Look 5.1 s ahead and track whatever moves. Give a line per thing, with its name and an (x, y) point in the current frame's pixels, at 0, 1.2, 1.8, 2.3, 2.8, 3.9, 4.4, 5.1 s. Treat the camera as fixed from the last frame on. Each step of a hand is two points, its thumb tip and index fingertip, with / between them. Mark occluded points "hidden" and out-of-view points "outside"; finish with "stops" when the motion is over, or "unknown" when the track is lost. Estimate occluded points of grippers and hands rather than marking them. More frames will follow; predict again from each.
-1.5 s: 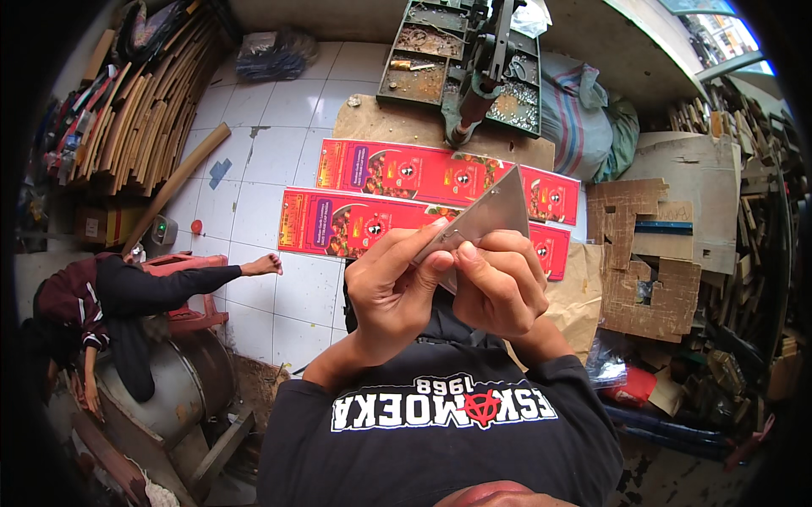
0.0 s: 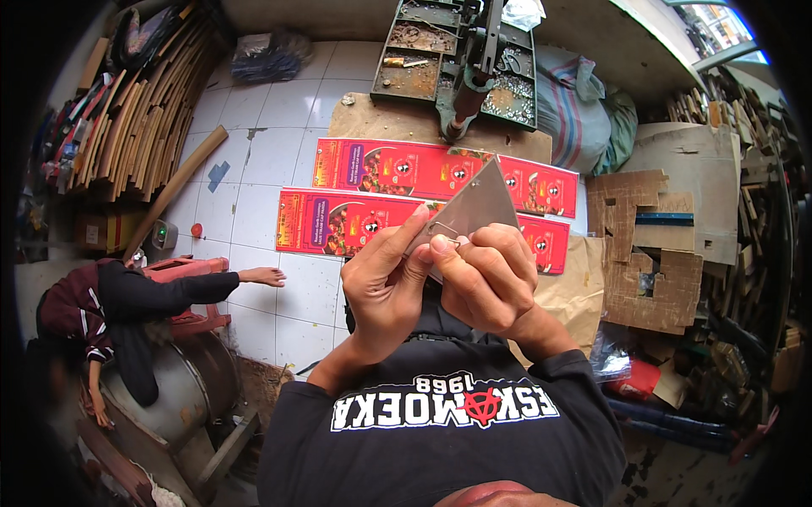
long red printed strip with silver back: (478, 210) (480, 211) (481, 211) (483, 211) (482, 214) (460, 233) (424, 285) (461, 263)
small bent metal pin tool: (449, 232) (465, 240) (455, 235) (454, 235) (453, 233) hidden (471, 283) (484, 272)
left hand: (434, 246)/(423, 209) (437, 247)/(427, 207) (434, 249)/(426, 211) (436, 249)/(429, 211) (436, 246)/(429, 212) (409, 227)/(398, 213) (361, 197)/(391, 190) (400, 202)/(395, 190)
right hand: (454, 249)/(444, 237) (453, 245)/(469, 225) (453, 244)/(469, 235) (452, 247)/(469, 235) (454, 252)/(448, 243) (499, 224)/(516, 208) (475, 285)/(468, 268) (494, 279)/(492, 263)

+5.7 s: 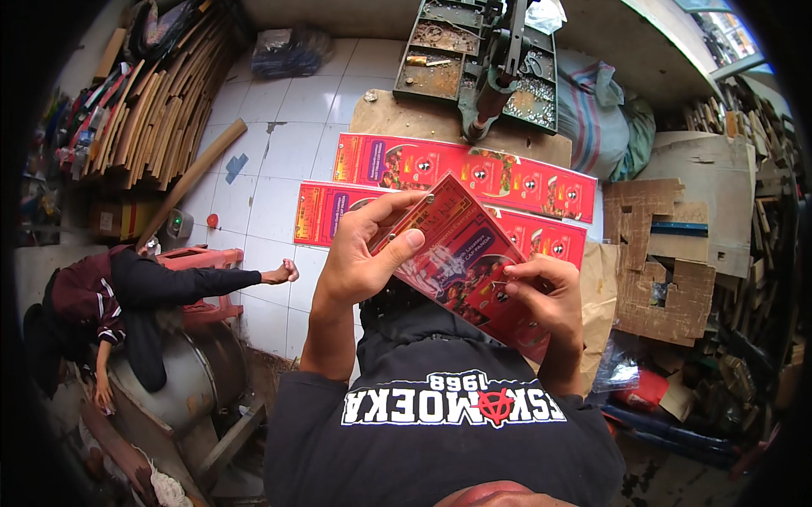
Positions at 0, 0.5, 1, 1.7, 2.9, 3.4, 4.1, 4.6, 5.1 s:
long red printed strip with silver back: (472, 269) (467, 275) (460, 269) (459, 271) (453, 275) (447, 275) (431, 259) (461, 182) (461, 170)
small bent metal pin tool: (500, 281) (491, 229) (480, 226) (483, 234) (479, 238) hidden hidden hidden hidden
left hand: (415, 225)/(425, 198) (440, 252)/(447, 221) (442, 255)/(450, 222) (443, 259)/(450, 234) (440, 259)/(444, 239) (416, 252)/(422, 227) (276, 237)/(280, 214) (307, 152)/(278, 131) outside
right hand: (508, 289)/(508, 271) (488, 241)/(500, 217) (483, 241)/(490, 223) (482, 248)/(485, 239) (471, 251)/(487, 242) (485, 248)/(483, 234) (607, 248)/(615, 240) (624, 177)/(632, 172) (519, 207)/(515, 198)

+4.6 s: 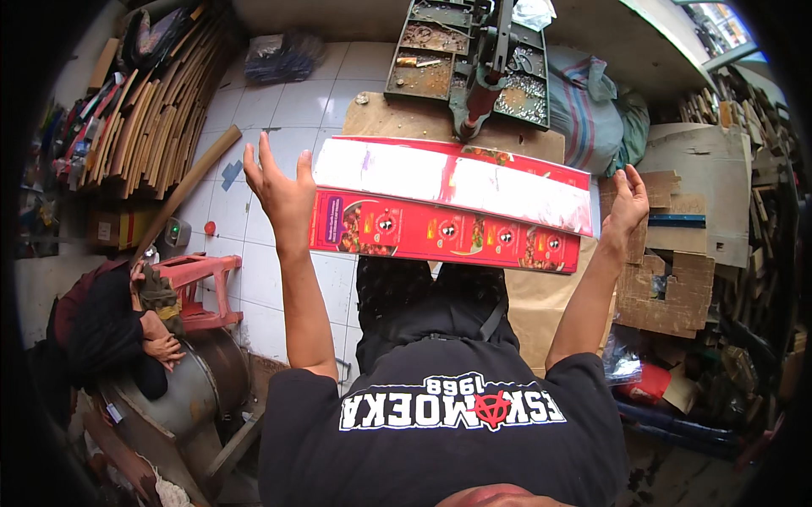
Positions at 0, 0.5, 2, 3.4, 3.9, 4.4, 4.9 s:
long red printed strip with silver back: (438, 231) (438, 231) (431, 223) (426, 254) (422, 250) (419, 243) (430, 248)
left hand: (301, 156)/(271, 136) outside (298, 224)/(288, 211) (437, 266)/(422, 213) (437, 278)/(422, 227) (433, 273)/(421, 224) (433, 266)/(421, 219)
right hand: (618, 171)/(626, 166) (513, 205)/(509, 196) (597, 254)/(605, 249) (458, 238)/(458, 216) (450, 257)/(444, 233) (453, 252)/(446, 236) (452, 239)/(460, 216)

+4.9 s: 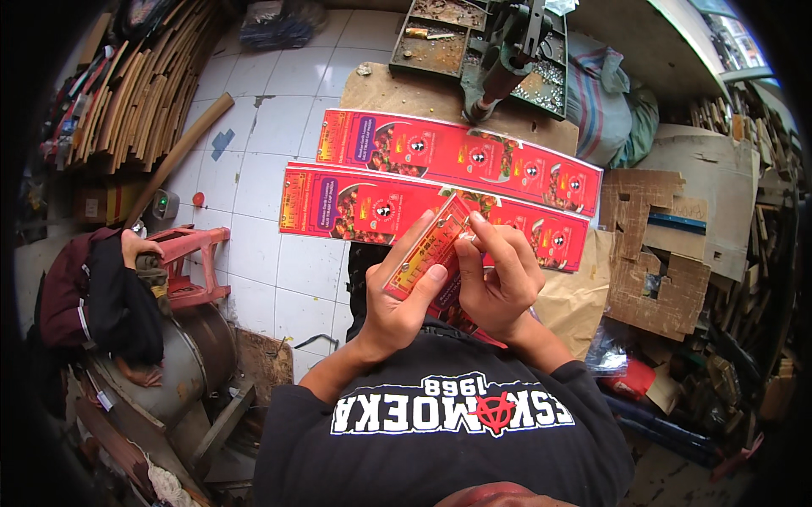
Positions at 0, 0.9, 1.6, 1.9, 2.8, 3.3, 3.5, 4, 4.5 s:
long red printed strip with silver back: (444, 269) (427, 257) (450, 257) (455, 223) (466, 224) (440, 246) (444, 249) (446, 239) (461, 206)
small bent metal pin tool: (462, 236) (460, 237) (466, 217) (432, 234) (442, 226) (448, 222) (456, 220) (453, 203) (418, 216)
left hand: (436, 267)/(426, 213) (431, 271)/(422, 212) (430, 250)/(433, 222) (411, 250)/(396, 193) (419, 271)/(389, 198) (388, 241)/(385, 219) (382, 234)/(384, 226) (407, 230)/(387, 188) (412, 241)/(386, 192)
right hand: (461, 239)/(473, 217) (454, 250)/(451, 234) (460, 227)/(472, 201) (442, 249)/(450, 225) (422, 261)/(422, 249) (450, 240)/(449, 235) (467, 229)/(466, 221) (461, 214)/(478, 191) (429, 237)/(429, 219)

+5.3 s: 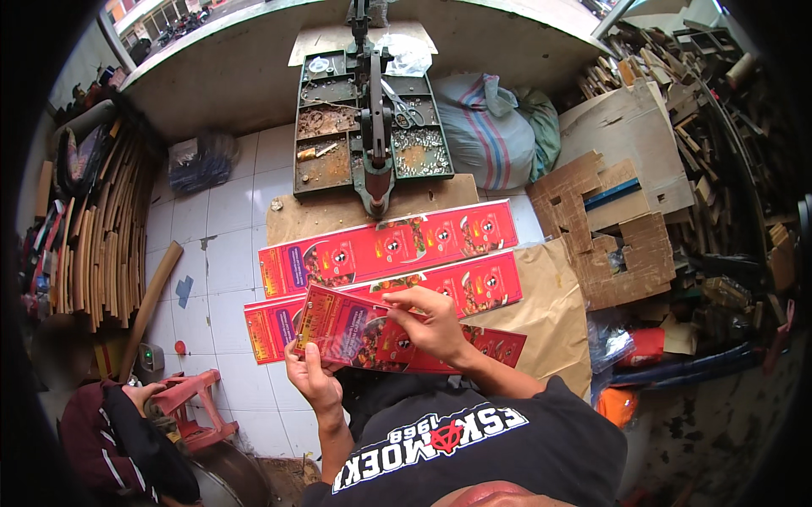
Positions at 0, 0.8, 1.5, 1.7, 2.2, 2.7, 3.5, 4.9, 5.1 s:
long red printed strip with silver back: (400, 340) (408, 330) (380, 275) (385, 261) (384, 245) stops
long red printed strip with silver back: (393, 288) (393, 288) (393, 288) (393, 288) (393, 288) (397, 307) (373, 363) (348, 364) (348, 358)
left hand: (307, 343)/(301, 331) (315, 332)/(317, 327) (240, 311)/(248, 312) (249, 288)/(256, 292) (236, 279)/(218, 273) (256, 333)/(236, 323) (355, 337)/(347, 309) (371, 357)/(355, 319) (375, 345)/(356, 317)
right hand: (392, 314)/(387, 298) (436, 318)/(427, 307) (522, 229)/(524, 219) (514, 219)/(517, 210) (515, 224)/(519, 216) (512, 263)/(516, 256) (414, 305)/(411, 284) (389, 332)/(370, 323) (383, 317)/(381, 304)

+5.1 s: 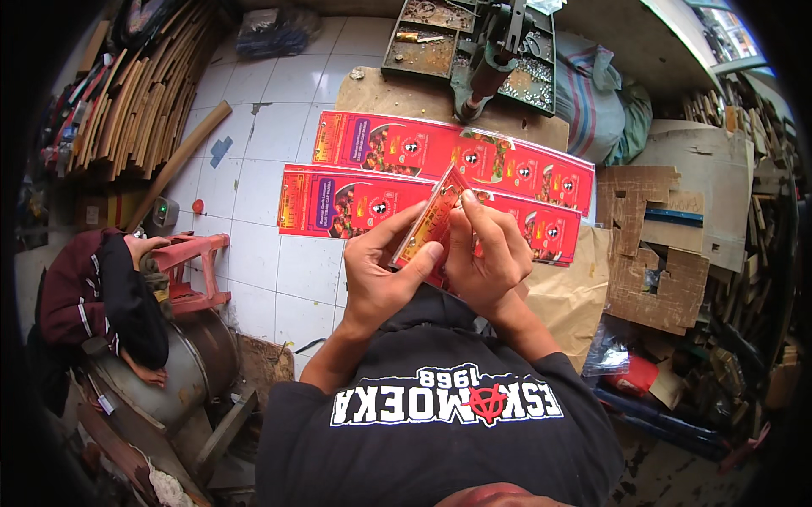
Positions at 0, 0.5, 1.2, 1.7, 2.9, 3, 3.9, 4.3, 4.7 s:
long red printed strip with silver back: (439, 234) (458, 208) (460, 217) (448, 213) (424, 251) stops
small bent metal pin tool: hidden hidden (430, 234) (423, 224) hidden hidden hidden hidden (434, 218)
left hand: (435, 244)/(425, 205) (421, 237)/(408, 200) (423, 248)/(411, 209) (405, 240)/(398, 206) (400, 233)/(402, 201) (415, 229)/(411, 191) (417, 249)/(412, 211) (410, 245)/(403, 203) (389, 236)/(397, 194)
right hand: (457, 216)/(465, 199) (437, 238)/(438, 220) (437, 257)/(427, 237) (437, 236)/(434, 221) (454, 204)/(461, 186) (452, 204)/(459, 187) (450, 235)/(443, 221) (450, 230)/(452, 217) (440, 231)/(444, 203)

